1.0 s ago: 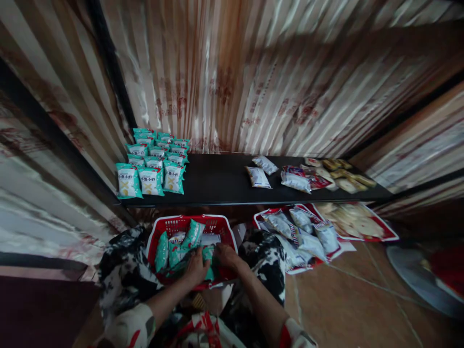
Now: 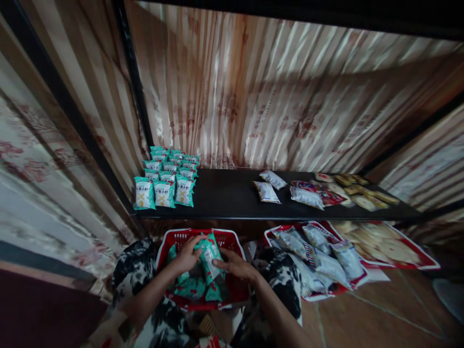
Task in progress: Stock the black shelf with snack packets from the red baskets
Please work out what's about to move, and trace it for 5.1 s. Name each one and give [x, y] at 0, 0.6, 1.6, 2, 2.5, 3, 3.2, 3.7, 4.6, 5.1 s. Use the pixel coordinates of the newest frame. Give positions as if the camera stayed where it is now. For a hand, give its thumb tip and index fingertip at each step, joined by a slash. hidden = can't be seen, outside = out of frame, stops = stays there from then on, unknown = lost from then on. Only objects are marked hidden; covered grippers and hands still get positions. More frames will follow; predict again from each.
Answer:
teal snack packet: [209, 256] [199, 223] [189, 193] [187, 195] [184, 195] [184, 194] [185, 193] [185, 192] [183, 197] [183, 197]
left hand: [198, 252]/[207, 238] [192, 228]/[185, 211] [183, 221]/[183, 205] [183, 220]/[183, 205] [181, 219]/[180, 204] [182, 218]/[180, 203] [182, 218]/[181, 201] [182, 216]/[182, 200] [184, 221]/[180, 205] [195, 250]/[200, 242]
right hand: [214, 262]/[210, 252] [201, 233]/[202, 221] [188, 202]/[193, 195] [186, 204]/[191, 196] [184, 204]/[186, 198] [187, 201]/[194, 191] [187, 198]/[188, 193] [187, 197]/[189, 193] [195, 209]/[199, 199] [216, 243]/[214, 240]

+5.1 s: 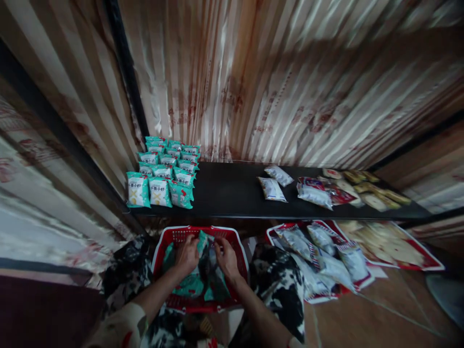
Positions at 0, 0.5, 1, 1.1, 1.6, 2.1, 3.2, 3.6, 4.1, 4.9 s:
teal snack packet: [202, 245] [205, 241] [205, 247] [206, 246] [210, 240] [228, 228] [215, 165] [209, 161] stops
left hand: [194, 251]/[200, 241] [198, 254]/[197, 240] [196, 255]/[202, 239] [196, 254]/[204, 239] [203, 240]/[208, 225] [216, 220]/[231, 217] [216, 170]/[219, 168] [211, 166]/[212, 162] [210, 167]/[210, 163] [217, 203]/[220, 199]
right hand: [217, 244]/[214, 240] [206, 246]/[209, 238] [225, 243]/[222, 241] [224, 243]/[222, 239] [231, 241]/[223, 238] [244, 227]/[234, 226] [216, 168]/[221, 163] [210, 163]/[216, 161] [210, 163]/[213, 161] [220, 202]/[217, 196]

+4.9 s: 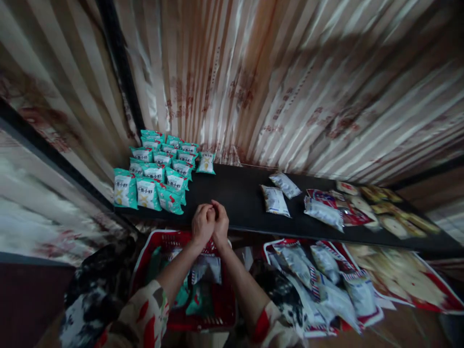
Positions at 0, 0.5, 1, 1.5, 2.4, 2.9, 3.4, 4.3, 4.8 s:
teal snack packet: [199, 301] [194, 303] [200, 296] [204, 270] [219, 220] [214, 183] [208, 171] [206, 168] [204, 172]
left hand: [209, 212]/[213, 207] [193, 285]/[196, 284] unknown
right hand: [212, 211]/[211, 203] [200, 292]/[198, 284] [203, 297]/[199, 292] [220, 256]/[212, 265] [223, 228]/[221, 219] [217, 185]/[218, 181] unknown

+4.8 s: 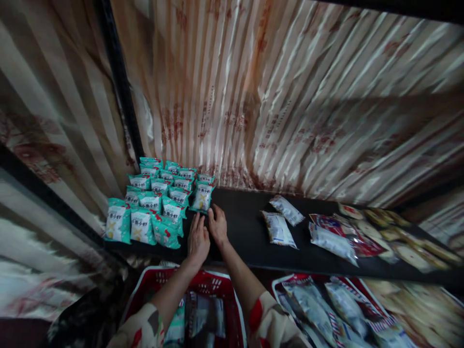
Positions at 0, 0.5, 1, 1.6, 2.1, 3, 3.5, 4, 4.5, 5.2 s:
teal snack packet: outside outside outside outside [198, 346] [205, 333] [206, 307] [214, 241] [204, 211] [201, 205]
left hand: [203, 229]/[204, 217] [200, 268]/[200, 254] outside [178, 346]/[182, 324] [191, 323]/[186, 304] [212, 319]/[204, 292] [204, 300]/[204, 277] [202, 262]/[201, 245] [200, 235]/[199, 221] [198, 228]/[197, 216]
right hand: [210, 211]/[212, 206] [200, 273]/[191, 263] outside [195, 326]/[194, 315] [211, 304]/[213, 305] [224, 300]/[218, 294] [216, 318]/[209, 290] [217, 250]/[219, 238] [206, 218]/[208, 211] [203, 213]/[209, 203]

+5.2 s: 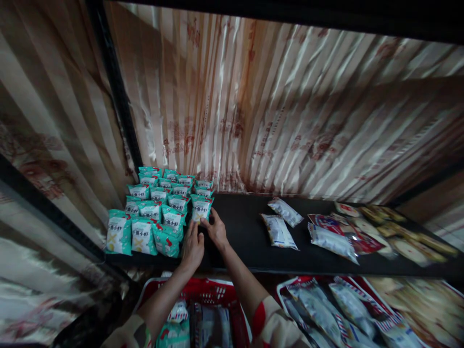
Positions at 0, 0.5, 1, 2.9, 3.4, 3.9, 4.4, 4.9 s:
teal snack packet: [175, 335] [175, 335] [175, 335] outside [176, 344] [196, 329] [207, 318] [206, 281]
left hand: [200, 234]/[198, 222] [200, 235]/[199, 222] [200, 237]/[199, 223] outside [174, 345]/outside [186, 325]/[180, 327] outside/[200, 320] [201, 304]/[196, 284]
right hand: [203, 218]/[209, 208] [202, 220]/[211, 210] [203, 213]/[211, 203] outside outside/[179, 336] unknown

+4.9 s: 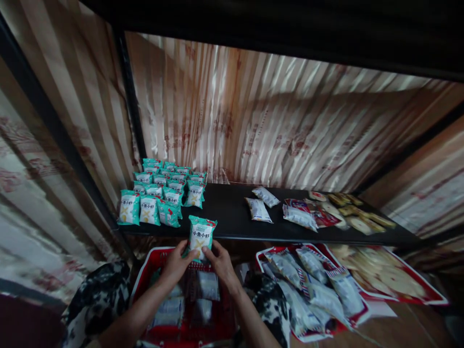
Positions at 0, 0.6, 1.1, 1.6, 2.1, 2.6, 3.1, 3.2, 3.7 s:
teal snack packet: [200, 238] [199, 207] [196, 204] stops
teal snack packet: hidden hidden hidden hidden hidden [159, 310] [174, 279] [177, 283] [201, 271]
left hand: [196, 250]/[192, 241] [195, 233]/[196, 218] [192, 230]/[194, 214] [193, 234]/[194, 219] [168, 272]/[174, 268] [157, 281]/[160, 273] [169, 266]/[171, 261] [175, 262]/[176, 261] [184, 274]/[187, 272]
right hand: [204, 247]/[201, 241] [202, 214]/[204, 206] [199, 212]/[201, 203] [200, 216]/[205, 206] [188, 257]/[185, 254] unknown

